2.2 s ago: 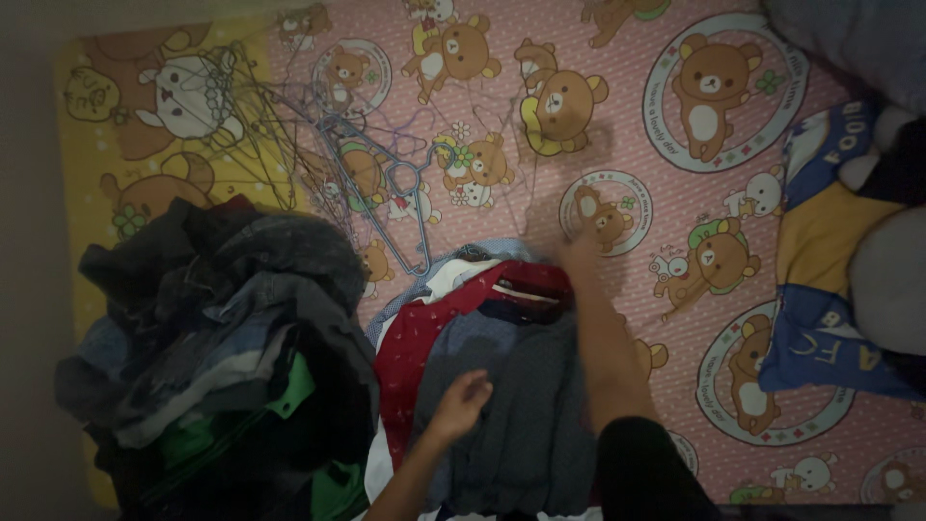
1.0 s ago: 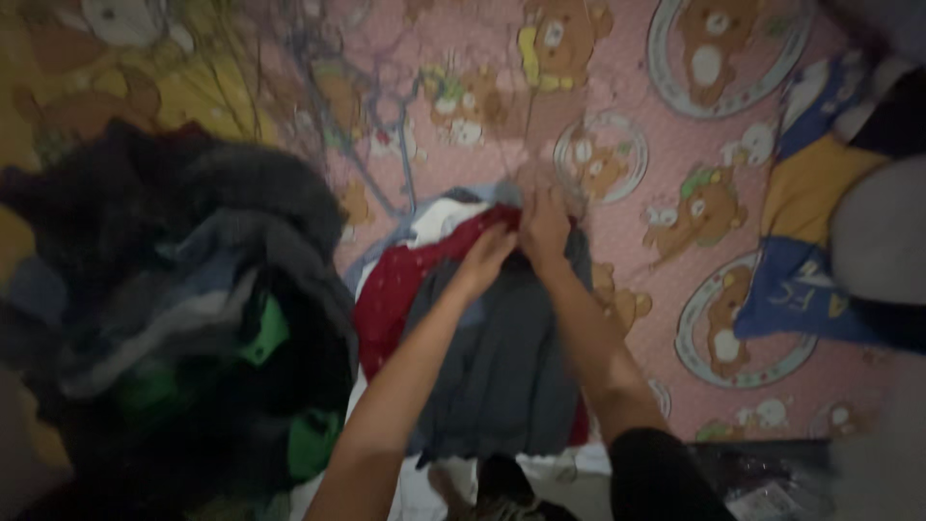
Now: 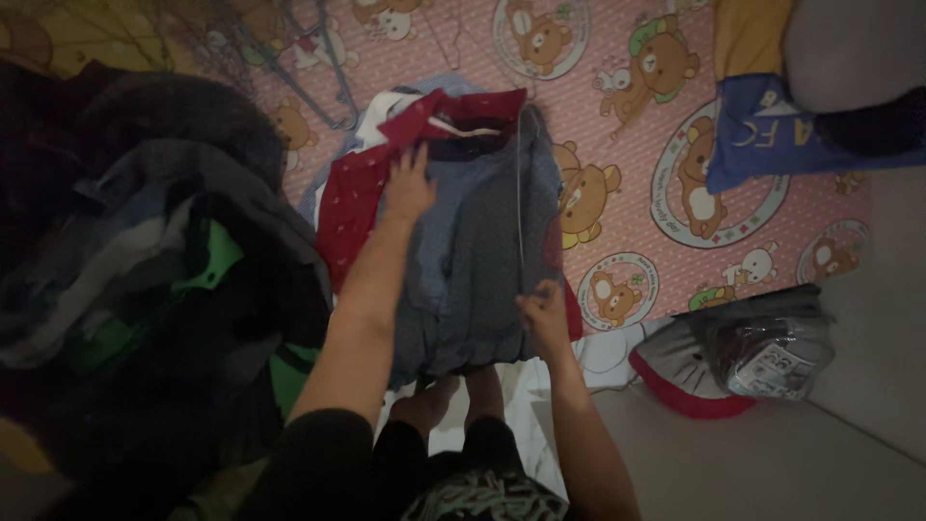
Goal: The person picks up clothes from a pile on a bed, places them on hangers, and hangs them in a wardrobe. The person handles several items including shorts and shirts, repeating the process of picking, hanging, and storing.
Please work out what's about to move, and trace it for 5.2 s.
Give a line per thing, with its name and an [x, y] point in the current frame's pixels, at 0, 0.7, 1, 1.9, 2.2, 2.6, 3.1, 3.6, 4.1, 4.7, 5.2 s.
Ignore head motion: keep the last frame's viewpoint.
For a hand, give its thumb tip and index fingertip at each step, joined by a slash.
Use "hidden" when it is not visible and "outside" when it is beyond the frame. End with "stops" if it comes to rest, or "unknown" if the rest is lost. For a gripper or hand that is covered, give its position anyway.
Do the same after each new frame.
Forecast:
dark blue-gray sweater: [470, 260] [452, 361] outside outside outside outside outside outside outside outside outside
thin metal wire hanger: [535, 210] [532, 243] [535, 269] [494, 346] [467, 370] [405, 451] outside outside outside [313, 498] [336, 461]
left hand: [434, 180]/[421, 144] [470, 280]/[467, 268] [437, 320]/[437, 303] outside outside outside outside outside outside outside outside
right hand: [520, 299]/[537, 287] [507, 315]/[529, 304] [510, 321]/[537, 304] [554, 394]/[582, 358] [549, 424]/[578, 378] [467, 489]/[484, 440] [468, 465]/[430, 441] [365, 419]/[360, 385] [430, 468]/[435, 439] [528, 513]/[513, 494] [524, 444]/[537, 416]

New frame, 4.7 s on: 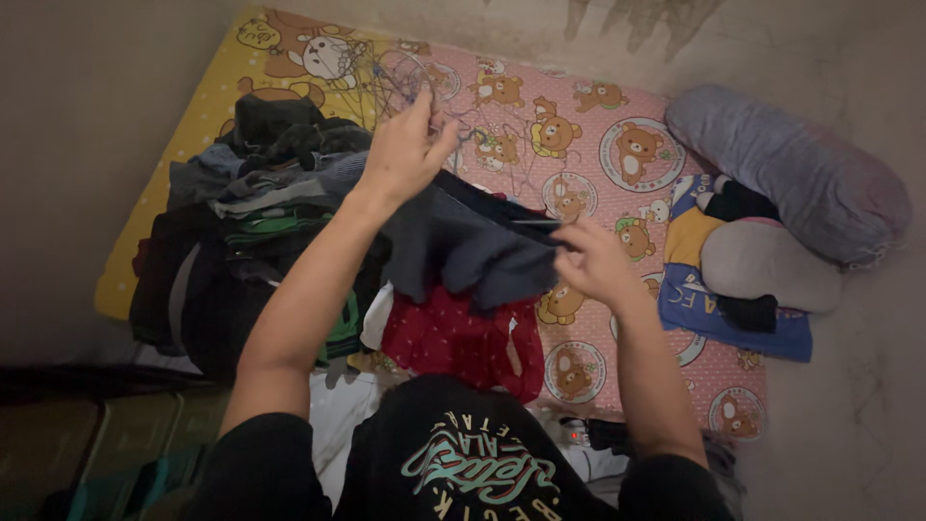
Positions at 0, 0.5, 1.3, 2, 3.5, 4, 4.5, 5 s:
dark blue-gray sweater: [466, 246] [484, 257] [474, 242] [500, 251] [278, 371] outside outside outside
thin metal wire hanger: [463, 191] [479, 181] [471, 187] [510, 177] [202, 296] outside outside outside
left hand: [458, 128]/[436, 116] [500, 141]/[479, 130] [493, 147]/[470, 142] [414, 192]/[423, 173] [132, 461]/[129, 428] outside outside outside
right hand: [561, 253]/[556, 238] [573, 193]/[577, 200] [571, 209]/[572, 186] [613, 191]/[616, 196] [304, 230]/[288, 224] outside/[101, 517] outside outside

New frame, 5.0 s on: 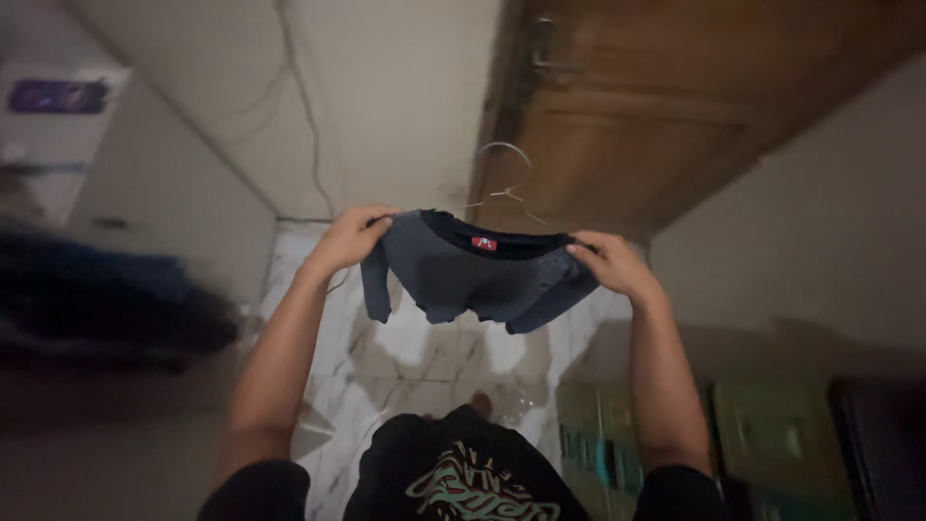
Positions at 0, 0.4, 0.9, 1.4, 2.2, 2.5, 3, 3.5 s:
dark blue-gray sweater: [475, 278] [369, 243] [235, 278] [110, 331] outside outside outside outside
thin metal wire hanger: [495, 210] [353, 165] [193, 205] [8, 301] outside outside outside outside
left hand: [389, 221]/[399, 213] [248, 218]/[254, 205] [71, 262]/[76, 249] outside outside outside outside outside
right hand: [571, 248]/[567, 242] [444, 182]/[436, 186] [312, 219]/[293, 208] [174, 293]/[155, 295] outside outside outside outside

